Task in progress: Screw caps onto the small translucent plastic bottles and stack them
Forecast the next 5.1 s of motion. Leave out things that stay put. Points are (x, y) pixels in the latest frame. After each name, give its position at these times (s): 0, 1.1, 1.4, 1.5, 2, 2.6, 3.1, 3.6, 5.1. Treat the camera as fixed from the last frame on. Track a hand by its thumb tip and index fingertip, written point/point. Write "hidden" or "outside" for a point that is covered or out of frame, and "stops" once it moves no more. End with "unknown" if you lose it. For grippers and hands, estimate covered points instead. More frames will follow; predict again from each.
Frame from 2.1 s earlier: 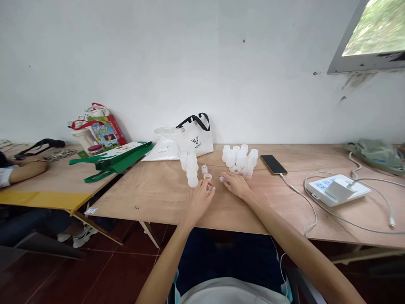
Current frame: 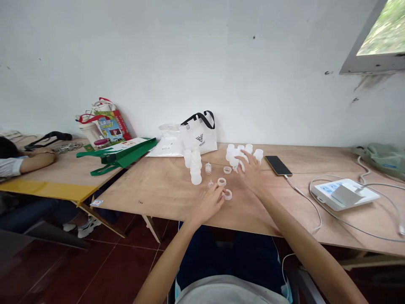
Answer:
translucent plastic bottle: hidden hidden hidden hidden (230, 150) (238, 187) stops
translucent plastic bottle: hidden hidden hidden hidden (239, 153) (236, 176) stops
clear dome cap: hidden hidden hidden hidden hidden hidden hidden (254, 162) (249, 189)
left hand: (223, 196)/(227, 195) (229, 204)/(233, 199) (227, 204)/(232, 199) (227, 203)/(232, 198) (226, 202)/(231, 198) (225, 200)/(229, 195) (225, 200)/(228, 196) (226, 201)/(230, 196) (205, 196)/(203, 202)
right hand: (241, 166)/(235, 159) (240, 153)/(238, 150) (239, 157)/(237, 154) (240, 156)/(237, 155) (241, 144)/(238, 146) (245, 180)/(238, 182) (252, 173)/(242, 172) (250, 167)/(254, 155) (248, 194)/(250, 181)

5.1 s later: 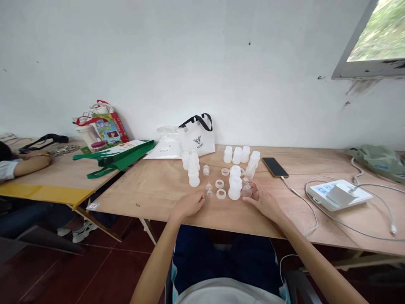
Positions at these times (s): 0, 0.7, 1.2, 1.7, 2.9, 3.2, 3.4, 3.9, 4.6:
left hand: (203, 198)/(202, 204) (205, 190)/(203, 195) (206, 189)/(204, 194) (206, 189)/(203, 196) (206, 190)/(202, 198) (203, 192)/(201, 200) (203, 193)/(201, 200) (205, 191)/(202, 200) (205, 184)/(204, 191)
right hand: (245, 195)/(247, 183) (257, 191)/(254, 190) (255, 192)/(251, 191) stops

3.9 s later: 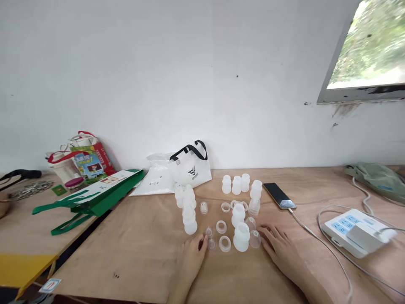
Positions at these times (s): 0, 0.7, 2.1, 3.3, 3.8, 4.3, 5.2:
translucent screw ring: (225, 243) (225, 243) (220, 245) (217, 250) (209, 241) (218, 241) (227, 253)
clear silicone nipple: (211, 244) (211, 244) hidden (221, 254) (225, 255) (227, 252) (227, 250)
left hand: (205, 237)/(203, 249) (205, 233)/(205, 241) (222, 252)/(218, 258) (222, 248)/(222, 253) (217, 240)/(213, 244) (224, 245)/(222, 244) (233, 260)/(235, 254)
right hand: (262, 238)/(256, 233) (264, 237)/(257, 231) (270, 228)/(265, 224) (226, 261)/(224, 253) (228, 259)/(228, 260) (232, 256)/(232, 256) (229, 255)/(233, 253)

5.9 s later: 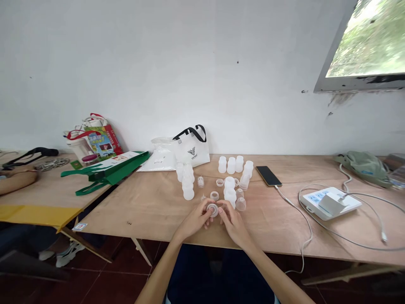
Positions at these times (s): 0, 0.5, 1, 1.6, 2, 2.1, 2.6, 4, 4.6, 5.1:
right hand: (220, 210)/(216, 205) (216, 211)/(214, 216) (216, 211)/(216, 218) (217, 210)/(218, 218) (217, 212)/(220, 221) stops

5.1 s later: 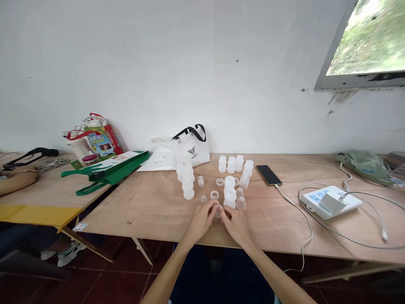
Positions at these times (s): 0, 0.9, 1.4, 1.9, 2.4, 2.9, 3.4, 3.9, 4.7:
translucent screw ring: (218, 210) (218, 209) (218, 207) (217, 207) (217, 206) (215, 206) (214, 207) (213, 208) (213, 201)
clear silicone nipple: (218, 212) (218, 211) (218, 209) (217, 208) (217, 208) (215, 208) (214, 208) (213, 208) (213, 203)
left hand: (218, 206)/(222, 210) (217, 207)/(221, 209) (220, 205)/(222, 205) (217, 205)/(219, 204) (217, 205)/(219, 203) (216, 204)/(218, 203) (215, 205)/(218, 203) (215, 208)/(218, 208) (215, 201)/(217, 197)
right hand: (219, 208)/(222, 220) (220, 209)/(222, 217) (221, 206)/(221, 216) (219, 207)/(220, 218) (220, 206)/(219, 218) (218, 208)/(216, 217) (217, 208)/(215, 216) (216, 210)/(216, 219) (219, 208)/(215, 205)

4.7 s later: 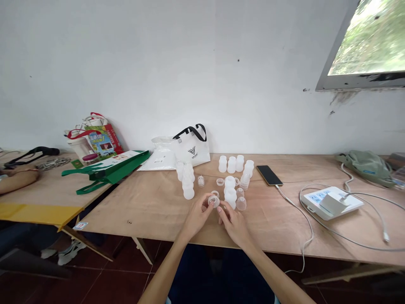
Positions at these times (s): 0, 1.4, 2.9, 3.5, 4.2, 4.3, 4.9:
translucent screw ring: (213, 201) (212, 192) (213, 195) (212, 198) (210, 204) stops
clear silicone nipple: (213, 203) (209, 195) (208, 194) (207, 196) (206, 201) stops
translucent plastic bottle: (230, 199) (223, 204) (225, 207) (223, 208) (221, 212) stops
left hand: (215, 201)/(217, 197) (214, 199)/(210, 186) (215, 200)/(208, 184) (213, 202)/(211, 190) (210, 199)/(208, 199) stops
right hand: (219, 208)/(215, 205) (223, 208)/(223, 201) (222, 209)/(222, 197) (220, 212)/(218, 199) (218, 216)/(215, 203) stops

